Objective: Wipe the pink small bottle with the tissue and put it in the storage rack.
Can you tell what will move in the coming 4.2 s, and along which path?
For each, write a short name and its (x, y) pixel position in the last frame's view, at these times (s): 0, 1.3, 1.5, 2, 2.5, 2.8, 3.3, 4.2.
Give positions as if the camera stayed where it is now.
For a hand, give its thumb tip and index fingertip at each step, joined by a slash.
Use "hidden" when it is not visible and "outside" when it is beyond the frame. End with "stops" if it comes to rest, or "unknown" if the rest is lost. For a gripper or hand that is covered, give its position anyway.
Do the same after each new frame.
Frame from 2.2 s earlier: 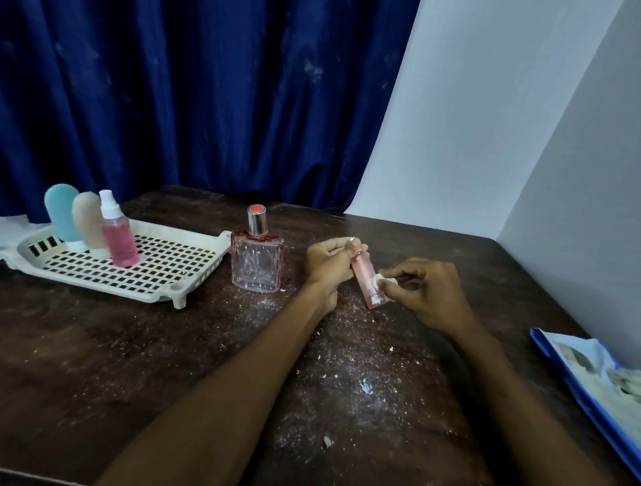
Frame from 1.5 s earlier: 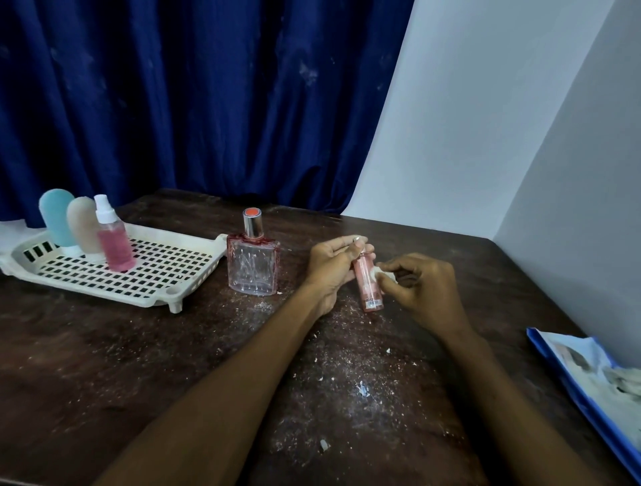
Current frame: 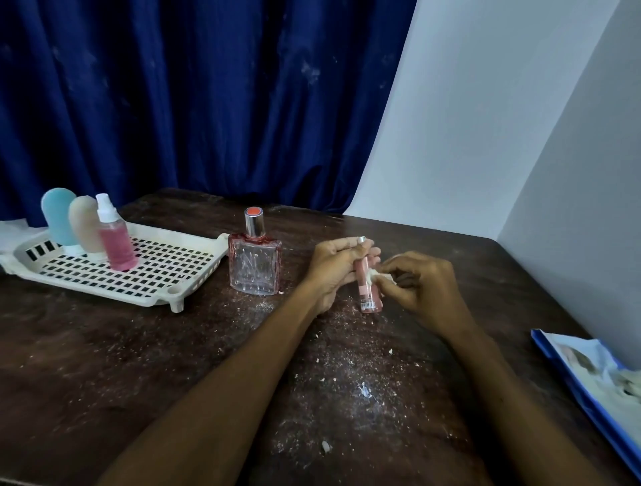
small pink bottle with silver nozzle: (367, 279) (369, 280) (368, 279) (365, 275) (370, 280) (371, 280) (380, 285) (376, 285)
small white tissue: (380, 277) (380, 286) (392, 296) (374, 300) (391, 283) (389, 282) (382, 266) (383, 273)
left hand: (369, 245)/(370, 244) (368, 248)/(372, 245) (370, 246)/(370, 243) (368, 246)/(364, 244) (363, 248)/(366, 242) (364, 250)/(373, 245) (376, 252)/(391, 249) (375, 250)/(386, 249)
right hand: (376, 280)/(377, 270) (378, 292)/(376, 274) (383, 301)/(379, 287) (369, 306)/(369, 294) (387, 287)/(385, 278) (384, 286)/(380, 273) (388, 271)/(382, 254) (382, 276)/(380, 263)

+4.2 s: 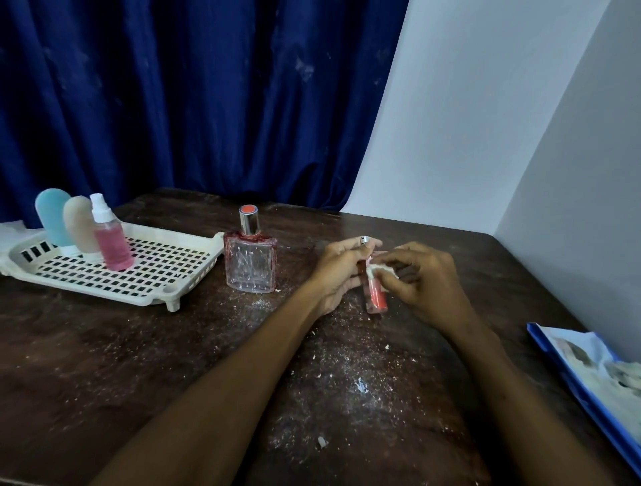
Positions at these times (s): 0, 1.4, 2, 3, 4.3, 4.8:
small pink bottle with silver nozzle: (373, 282) (372, 282) (366, 277) (368, 285) (369, 287) (355, 285)
small white tissue: (379, 270) (378, 267) (378, 305) (384, 275) (382, 268) (370, 304)
left hand: (371, 246)/(382, 246) (367, 244)/(386, 244) (360, 248)/(369, 250) (365, 248)/(381, 248) (374, 245)/(377, 250) (351, 248)/(366, 252)
right hand: (378, 273)/(376, 259) (379, 269)/(376, 253) (377, 314)/(371, 302) (381, 274)/(378, 265) (378, 266)/(377, 258) (364, 308)/(366, 299)

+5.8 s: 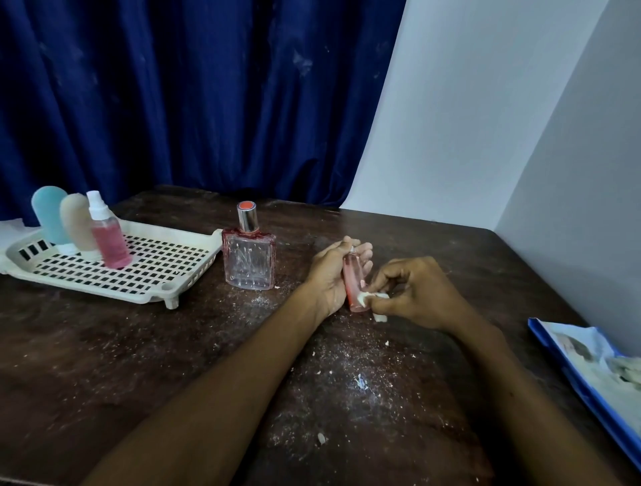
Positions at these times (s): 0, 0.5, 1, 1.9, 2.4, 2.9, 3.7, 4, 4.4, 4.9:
small pink bottle with silver nozzle: (354, 280) (353, 276) (353, 277) (354, 274) (343, 258) (343, 253) (350, 249) (357, 256) (373, 271) (360, 258)
small white tissue: (373, 301) (367, 301) (376, 298) (369, 285) (370, 271) (371, 271) (387, 261) (379, 262) (381, 252) (382, 269)
left hand: (351, 243)/(361, 245) (352, 239)/(360, 242) (346, 239)/(360, 241) (343, 233)/(358, 240) (312, 237)/(329, 236) (311, 233)/(328, 233) (330, 224)/(346, 223) (345, 231)/(361, 222) (368, 241)/(385, 235) (347, 232)/(368, 225)
right hand: (366, 304)/(370, 296) (361, 308)/(359, 297) (369, 303)/(368, 293) (368, 287)/(367, 276) (365, 275)/(372, 269) (365, 267)/(373, 261) (381, 258)/(388, 253) (375, 262)/(375, 252) (381, 253)/(381, 240) (374, 263)/(375, 258)

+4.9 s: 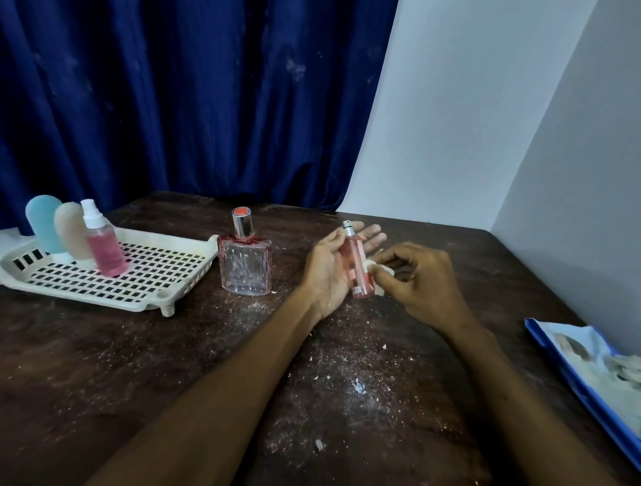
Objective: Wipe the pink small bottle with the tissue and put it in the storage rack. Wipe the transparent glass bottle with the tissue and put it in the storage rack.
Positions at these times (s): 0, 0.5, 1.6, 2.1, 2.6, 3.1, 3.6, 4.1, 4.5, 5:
small pink bottle with silver nozzle: (357, 262) (351, 257) (364, 248) (258, 172) (125, 229) (130, 246) (117, 247) stops
transparent glass perfume bottle: (245, 261) (245, 261) (245, 261) (245, 261) (245, 261) (245, 261) (245, 261) (245, 261) (247, 259) (334, 270)
small white tissue: (379, 272) (372, 287) (396, 276) (393, 282) (393, 284) (394, 283) (393, 283) (393, 283) (396, 277) (404, 272)
left hand: (343, 235)/(364, 228) (340, 226)/(359, 223) (379, 257)/(362, 237) (276, 181)/(244, 147) (141, 233)/(122, 230) (146, 253)/(118, 252) (146, 224)/(149, 216) (248, 221)/(259, 203) (254, 218)/(266, 205) (326, 221)/(321, 215)
right hand: (371, 266)/(371, 261) (369, 278)/(367, 272) (398, 263)/(400, 268) (395, 267)/(395, 276) (396, 269)/(395, 279) (394, 268)/(394, 277) (393, 269)/(394, 274) (394, 269)/(395, 274) (399, 265)/(399, 267) (406, 264)/(406, 264)

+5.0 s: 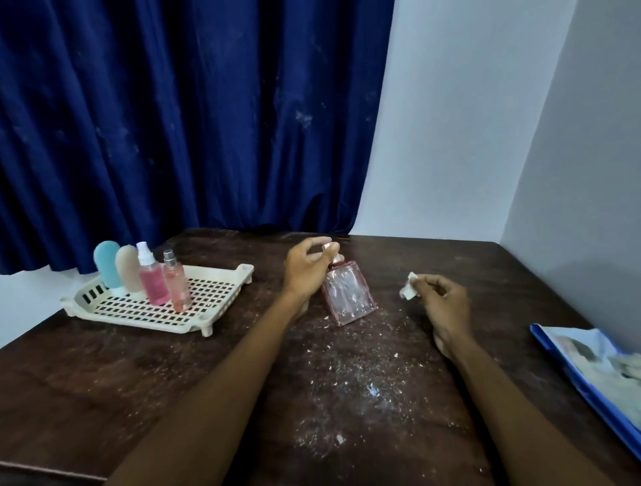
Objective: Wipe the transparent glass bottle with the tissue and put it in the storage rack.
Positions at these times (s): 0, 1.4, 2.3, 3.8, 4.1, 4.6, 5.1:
transparent glass perfume bottle: (347, 289) (356, 283) (357, 286) (352, 284) (356, 285) (359, 286) (350, 283)
small white tissue: (410, 287) (368, 265) (359, 261) (371, 279) (367, 263) (378, 261) (380, 293)
left hand: (336, 246)/(331, 241) (345, 245)/(354, 239) (351, 249)/(358, 241) (341, 249)/(344, 240) (344, 247)/(351, 238) (352, 250)/(358, 239) (335, 247)/(335, 240)
right hand: (411, 279)/(411, 279) (366, 267)/(370, 254) (361, 263)/(364, 251) (370, 277)/(370, 270) (370, 264)/(371, 255) (379, 264)/(383, 261) (374, 293)/(374, 290)

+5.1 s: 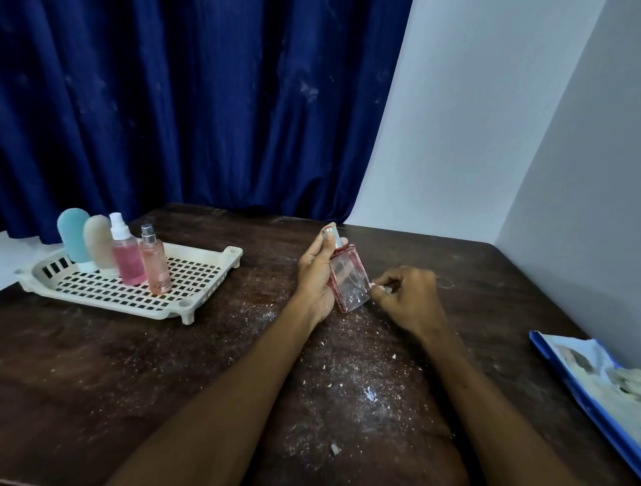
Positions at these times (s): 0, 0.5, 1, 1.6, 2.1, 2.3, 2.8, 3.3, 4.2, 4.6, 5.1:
transparent glass perfume bottle: (349, 276) (347, 274) (345, 274) (346, 269) (366, 282) (366, 281) (366, 280) (377, 282) (338, 273) (348, 281) (348, 285)
small white tissue: (381, 289) (377, 290) (370, 298) (354, 304) (384, 244) (386, 247) (384, 253) (396, 260) (358, 281) (361, 262) (353, 263)
left hand: (336, 235)/(337, 227) (334, 234)/(334, 228) (330, 235)/(330, 230) (333, 234)/(335, 227) (369, 241)/(378, 231) (365, 240)/(377, 231) (360, 236)/(372, 232) (373, 240)/(378, 252) (320, 227)/(346, 242) (337, 232)/(368, 242) (336, 238)/(368, 257)
right hand: (375, 287)/(374, 285) (369, 287)/(370, 284) (362, 301)/(363, 294) (345, 306)/(346, 299) (386, 243)/(391, 234) (387, 244)/(388, 236) (388, 251)/(387, 241) (390, 258)/(390, 250) (350, 281)/(349, 270) (358, 264)/(361, 249) (356, 267)/(357, 252)

